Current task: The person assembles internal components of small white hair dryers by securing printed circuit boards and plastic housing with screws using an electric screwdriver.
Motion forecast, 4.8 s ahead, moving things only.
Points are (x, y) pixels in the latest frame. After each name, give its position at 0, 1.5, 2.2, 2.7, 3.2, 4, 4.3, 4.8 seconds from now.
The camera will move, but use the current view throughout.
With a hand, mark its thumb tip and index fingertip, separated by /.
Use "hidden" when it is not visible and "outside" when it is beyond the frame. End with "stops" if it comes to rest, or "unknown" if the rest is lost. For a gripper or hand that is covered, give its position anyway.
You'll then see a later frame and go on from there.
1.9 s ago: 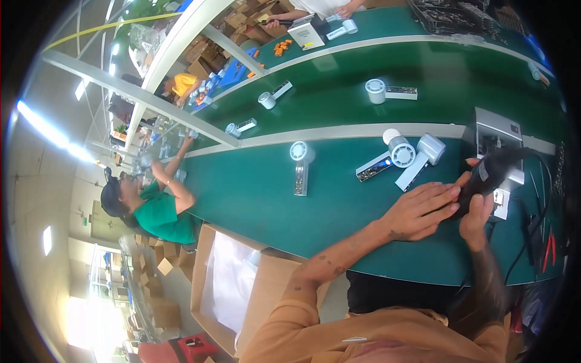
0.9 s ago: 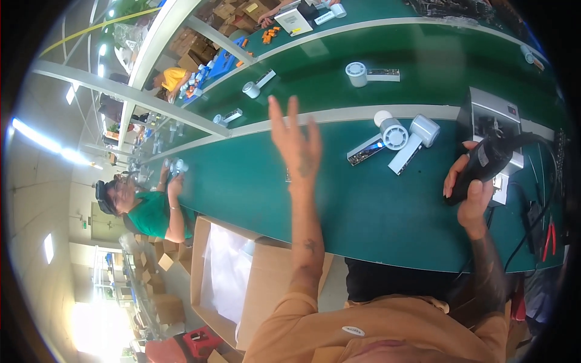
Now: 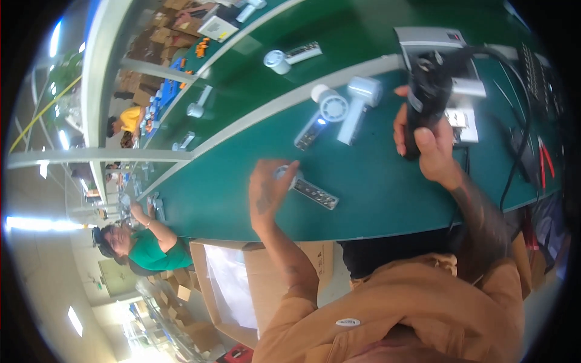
black corded electric screwdriver: (426, 100) (433, 104) (553, 229) (541, 125) (529, 149) (510, 120) (502, 114) (509, 127)
small white hair dryer with open handle: (306, 188) (366, 212) (412, 182) (413, 183) (401, 169) stops
left hand: (295, 166)/(288, 165) (359, 233)/(372, 218) (395, 198)/(409, 191) (398, 199)/(412, 192) (389, 184)/(400, 176) stops
right hand: (424, 132)/(398, 90) (438, 143)/(401, 82) unknown

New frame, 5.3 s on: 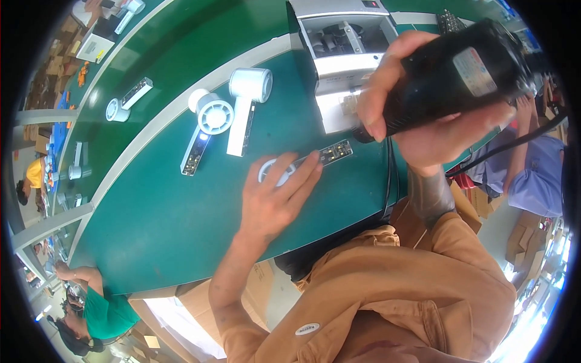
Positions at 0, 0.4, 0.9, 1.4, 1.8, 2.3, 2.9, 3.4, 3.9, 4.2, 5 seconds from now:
black corded electric screwdriver: (445, 80) (434, 71) (443, 71) (433, 67) (437, 78) (445, 80) (452, 44) (446, 72) (425, 82) (433, 100) (494, 88)
right hand: (520, 141)/(396, 36) (516, 111)/(389, 29) (518, 108)/(394, 25) (504, 111)/(364, 37) (501, 132)/(367, 53) (514, 124)/(393, 54) (516, 80)/(437, 7) (525, 126)/(363, 40) (497, 128)/(358, 60) (487, 155)/(379, 86) (555, 145)/(460, 23)

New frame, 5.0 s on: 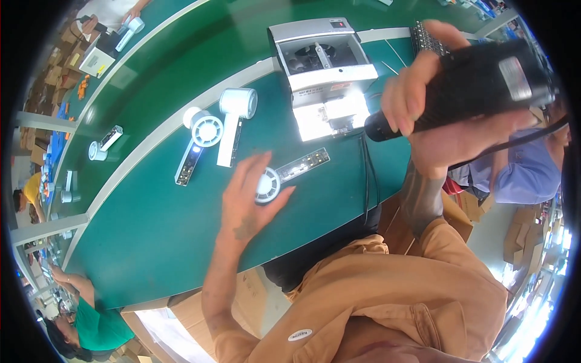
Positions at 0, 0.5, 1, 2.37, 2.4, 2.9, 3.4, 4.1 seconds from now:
black corded electric screwdriver: (463, 88) (401, 47) (349, 90) (296, 92) (295, 93) (303, 104) (420, 43) (364, 54)
left hand: (284, 189)/(270, 154) (285, 188)/(273, 168) (298, 188)/(289, 165) (294, 187)/(288, 166) (294, 187)/(288, 166) (292, 186)/(287, 166) stops
right hand: (534, 133)/(425, 29) (478, 68)/(353, 31) (455, 116)/(278, 80) (359, 112)/(248, 120) (361, 111)/(248, 120) (344, 127)/(249, 124) (502, 73)/(372, 15) (419, 53)/(324, 54)

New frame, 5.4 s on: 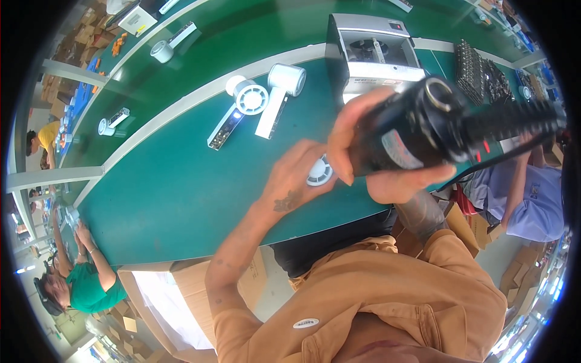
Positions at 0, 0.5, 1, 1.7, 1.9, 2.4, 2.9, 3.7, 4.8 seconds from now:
black corded electric screwdriver: (404, 132) (411, 146) (445, 134) (328, 122) (326, 122) (329, 111) (337, 114) (342, 117) (335, 117)
small white hair dryer with open handle: (327, 169) (327, 170) (343, 164) (330, 178) (336, 173) stops
left hand: (332, 176)/(331, 153) (334, 177)/(334, 151) (335, 176)/(332, 150) (321, 190)/(318, 154) (281, 163)/(276, 119) (231, 133)/(212, 110) (233, 134)/(222, 117) (236, 137)/(226, 120) (238, 135)/(226, 120)
right hand: (450, 174)/(339, 110) (424, 138)/(337, 94) (508, 174)/(376, 103) (313, 161)/(314, 118) (313, 152)/(312, 117) (315, 142)/(318, 109) (318, 141)/(319, 125) (316, 151)/(321, 121) (315, 147)/(319, 119)

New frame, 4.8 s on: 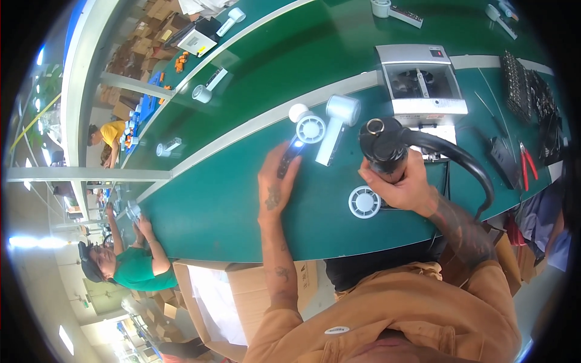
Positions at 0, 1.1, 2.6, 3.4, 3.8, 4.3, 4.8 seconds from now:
left hand: (298, 159)/(287, 144) (297, 136)/(278, 99) (281, 142)/(287, 103) (276, 139)/(282, 105) (277, 138)/(277, 103) (277, 138)/(276, 104) (277, 131)/(272, 105)

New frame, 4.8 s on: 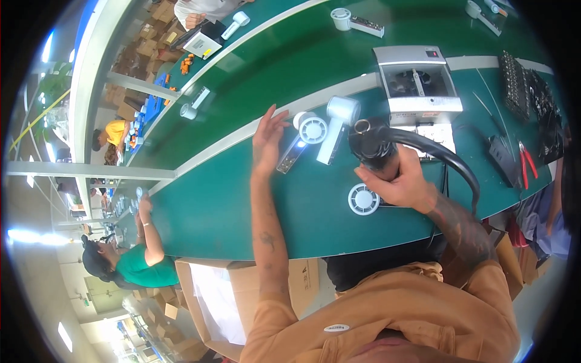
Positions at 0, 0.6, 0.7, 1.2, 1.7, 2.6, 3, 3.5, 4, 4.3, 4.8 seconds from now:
black corded electric screwdriver: (375, 149) (381, 145) (374, 146) (373, 152) (359, 151) (364, 146) (360, 150) (364, 144) (374, 136) stops
left hand: (280, 131)/(276, 106) (339, 148)/(340, 119) (339, 146)/(337, 116) (341, 185)/(352, 167) (361, 198)/(362, 175) (367, 193)/(366, 176) (367, 191)/(364, 171) (368, 200)/(373, 186) (368, 192)/(372, 183) (364, 191)/(367, 180) (363, 192)/(366, 182)
right hand: (361, 179)/(364, 152) (364, 173)/(366, 137) (365, 178)/(361, 143) (361, 180)/(366, 149) (360, 185)/(366, 152) (364, 179)/(366, 148) (364, 182)/(368, 147) (360, 181)/(359, 136) (371, 189)/(371, 159) (372, 186)/(369, 159) (369, 187)/(365, 157)

